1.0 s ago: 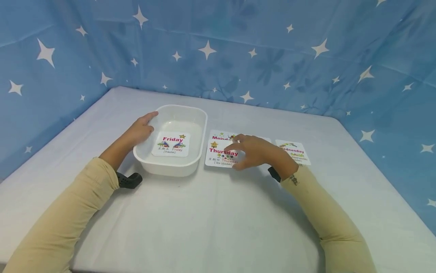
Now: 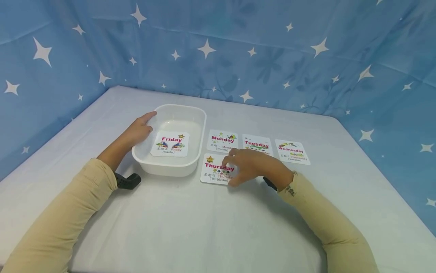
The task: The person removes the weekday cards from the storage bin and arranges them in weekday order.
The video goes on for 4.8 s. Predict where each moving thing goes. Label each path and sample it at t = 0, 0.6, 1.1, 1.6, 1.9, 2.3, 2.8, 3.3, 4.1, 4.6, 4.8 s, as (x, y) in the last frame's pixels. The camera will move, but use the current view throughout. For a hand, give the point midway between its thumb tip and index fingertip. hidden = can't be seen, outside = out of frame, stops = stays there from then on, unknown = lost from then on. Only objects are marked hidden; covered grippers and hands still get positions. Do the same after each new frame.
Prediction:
right hand: (229, 176) (229, 177) (229, 177) (229, 177) (226, 172) (202, 129) (169, 133) (172, 143) (171, 145) (170, 148) (170, 149)

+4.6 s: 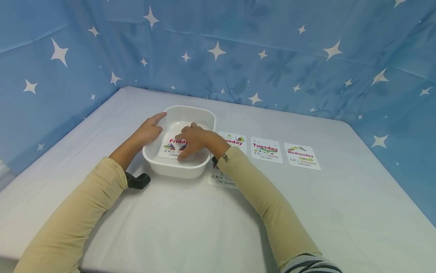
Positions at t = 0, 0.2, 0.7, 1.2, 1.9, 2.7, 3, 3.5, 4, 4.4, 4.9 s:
Friday flashcard: (176, 146) (176, 147) (177, 144) (179, 133) (206, 131) (268, 166) (271, 170) (269, 174) stops
right hand: (179, 149) (178, 150) (178, 147) (182, 137) (211, 136) (271, 172) (274, 177) (273, 181) stops

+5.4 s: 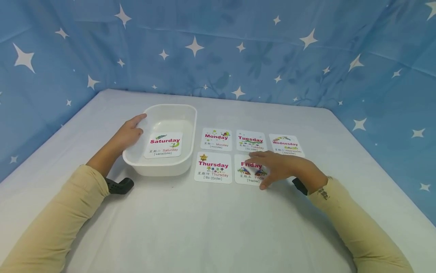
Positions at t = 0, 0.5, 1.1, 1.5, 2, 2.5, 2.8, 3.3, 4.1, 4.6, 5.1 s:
Saturday flashcard: (163, 145) (163, 145) (163, 145) (161, 146) (161, 146) (162, 144) (162, 145) (161, 146) (159, 132) (194, 118) (245, 138)
right hand: (256, 176) (257, 174) (190, 127) (169, 142) (169, 144) (169, 143) (169, 143) (168, 147) (166, 137) (202, 124) (252, 144)

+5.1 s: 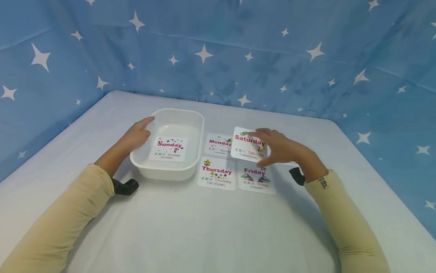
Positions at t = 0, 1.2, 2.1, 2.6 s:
Saturday flashcard: (249, 145) (289, 175) (295, 180) (295, 180)
right hand: (256, 151) (297, 180) (303, 186) (303, 187)

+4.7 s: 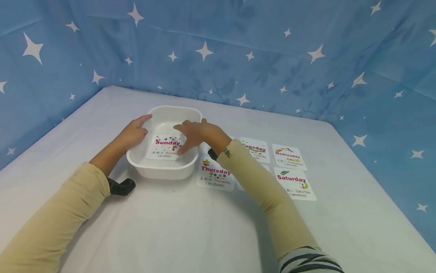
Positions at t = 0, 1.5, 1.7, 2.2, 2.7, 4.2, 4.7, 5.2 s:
Sunday flashcard: (165, 147) (164, 149) (163, 150) (163, 151) (164, 141) (219, 142) (240, 167) (245, 191)
right hand: (179, 139) (167, 148) (167, 150) (167, 153) (165, 143) (224, 145) (246, 170) (251, 193)

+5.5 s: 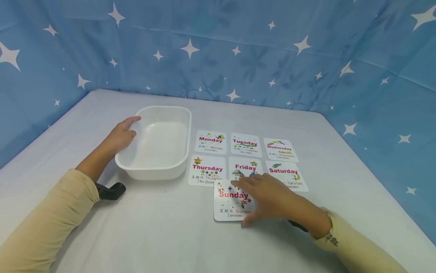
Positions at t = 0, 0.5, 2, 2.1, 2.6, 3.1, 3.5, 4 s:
Sunday flashcard: (234, 200) (237, 212) stops
right hand: (240, 203) (241, 218) (243, 221) stops

